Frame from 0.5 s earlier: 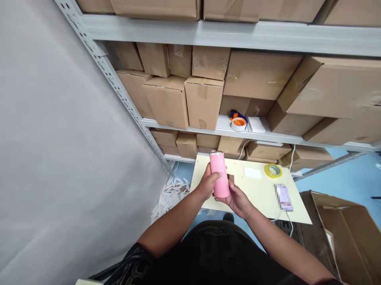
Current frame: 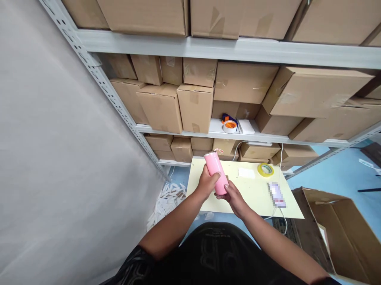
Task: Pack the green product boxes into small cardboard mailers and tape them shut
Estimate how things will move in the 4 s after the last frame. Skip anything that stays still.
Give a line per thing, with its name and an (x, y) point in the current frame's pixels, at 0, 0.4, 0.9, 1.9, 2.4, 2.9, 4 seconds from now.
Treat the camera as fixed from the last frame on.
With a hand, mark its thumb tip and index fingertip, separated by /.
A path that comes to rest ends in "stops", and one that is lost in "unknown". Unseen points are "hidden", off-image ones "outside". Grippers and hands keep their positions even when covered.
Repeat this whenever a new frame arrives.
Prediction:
pink bottle: (217, 173) (230, 173) (240, 172) (232, 177) (230, 174) (234, 186) (222, 178)
left hand: (220, 173)/(216, 166) (235, 171)/(225, 166) (241, 171)/(230, 165) (239, 179)/(227, 167) (237, 179)/(227, 168) (241, 194)/(232, 178) (213, 181)/(213, 183)
right hand: (224, 184)/(220, 181) (236, 188)/(238, 183) (244, 188)/(245, 183) (231, 196)/(237, 185) (231, 196)/(235, 179) (236, 172)/(235, 163) (219, 181)/(222, 172)

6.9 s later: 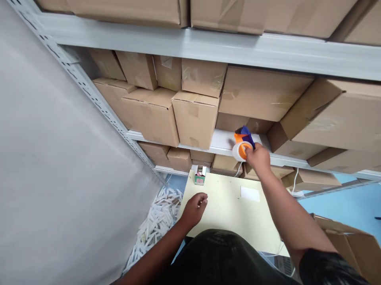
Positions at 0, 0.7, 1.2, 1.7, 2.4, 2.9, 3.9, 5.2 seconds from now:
orange and blue tape dispenser: (244, 142) (262, 218) (249, 211) (233, 204) (244, 204) (251, 211) (242, 203) (225, 207)
empty white tape core: (242, 151) (262, 230) (179, 220) hidden hidden hidden hidden hidden
yellow tape roll: (274, 193) (274, 193) (274, 193) (274, 193) (274, 193) (274, 193) (275, 189) (271, 203)
left hand: (206, 200)/(208, 197) (266, 229)/(264, 217) (174, 221)/(175, 219) (180, 207)/(181, 209) (239, 219)/(235, 205) (252, 219)/(246, 203) (244, 207)/(234, 198) (223, 211)/(220, 208)
right hand: (247, 149)/(249, 150) (273, 213)/(263, 211) (260, 208)/(252, 208) (242, 203)/(236, 204) (248, 212)/(247, 201) (273, 211)/(266, 206) (278, 195)/(276, 192) (285, 223)/(276, 209)

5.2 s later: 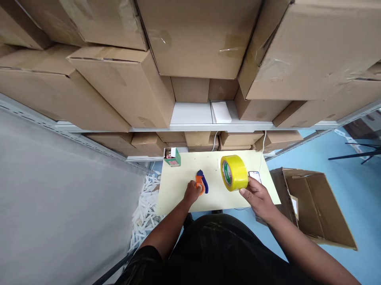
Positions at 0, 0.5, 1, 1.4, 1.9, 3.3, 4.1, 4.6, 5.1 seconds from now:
orange and blue tape dispenser: (201, 183) (205, 202) stops
yellow tape roll: (234, 173) (228, 174) (219, 183) (232, 189) (233, 183) (236, 191) (237, 194) (248, 217) (252, 218)
left hand: (199, 187)/(197, 185) (211, 189)/(213, 186) (235, 220)/(231, 194) (236, 231)/(238, 216) (226, 220)/(232, 226) (223, 221)/(228, 237) (220, 230)/(232, 236) (246, 260)/(257, 260) (243, 267)/(243, 266)
right hand: (240, 190)/(234, 179) (235, 195)/(229, 184) (238, 186)/(234, 167) (226, 189)/(222, 176) (232, 179)/(230, 164) (233, 185)/(236, 168) (243, 193)/(251, 176) unknown

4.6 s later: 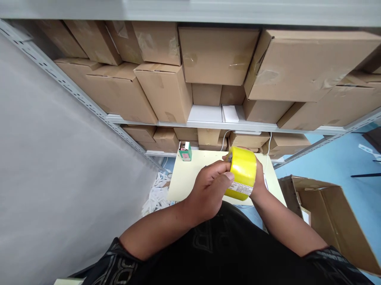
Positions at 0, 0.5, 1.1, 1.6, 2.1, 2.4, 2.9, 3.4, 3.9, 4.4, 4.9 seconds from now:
yellow tape roll: (240, 173) (243, 171) (237, 167) (235, 165) (232, 161) (229, 157) (228, 157) (227, 159) stops
left hand: (232, 173)/(240, 181) (230, 176)/(230, 180) (243, 165)/(234, 179) (241, 165)/(236, 171) (234, 170)/(235, 166) (231, 158)/(233, 161) (230, 158)/(231, 160) (226, 165)/(228, 161) (222, 164)/(223, 161) stops

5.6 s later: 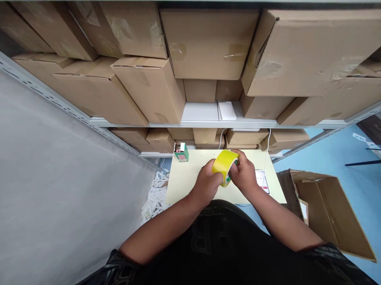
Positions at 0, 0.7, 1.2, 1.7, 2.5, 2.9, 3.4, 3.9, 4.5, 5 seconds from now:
yellow tape roll: (225, 167) (224, 170) (228, 175) (230, 177) (231, 179) stops
left hand: (223, 177)/(225, 169) (222, 179)/(225, 170) (226, 180)/(228, 178) (221, 178)/(217, 182) (220, 182)/(219, 180) (225, 183)/(228, 179) (225, 187)/(227, 186) (225, 193)/(227, 190) (225, 188)/(226, 187) (220, 189)/(224, 189)
right hand: (231, 162)/(231, 152) (229, 163)/(227, 154) (231, 167)/(226, 160) (233, 168)/(231, 167) (231, 173)/(226, 171) stops

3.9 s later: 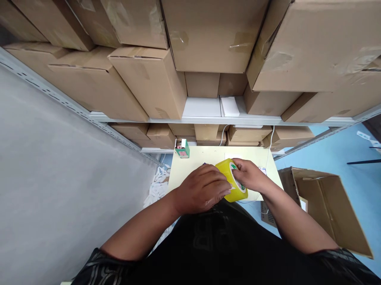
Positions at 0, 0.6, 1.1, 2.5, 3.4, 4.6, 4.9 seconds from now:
yellow tape roll: (232, 180) (233, 179) (231, 178) (230, 177) (231, 177) (224, 177) (223, 176)
left hand: (228, 192)/(230, 190) (228, 187)/(228, 186) (223, 188)/(226, 188) (220, 180)/(219, 183) (221, 185)/(223, 171) (216, 185)/(219, 185) (215, 188)/(218, 188)
right hand: (231, 173)/(227, 172) (233, 172)/(229, 171) (231, 172)/(228, 172) (230, 171)/(227, 171) (228, 174)/(227, 174) (219, 176)/(220, 175) (217, 181)/(217, 178)

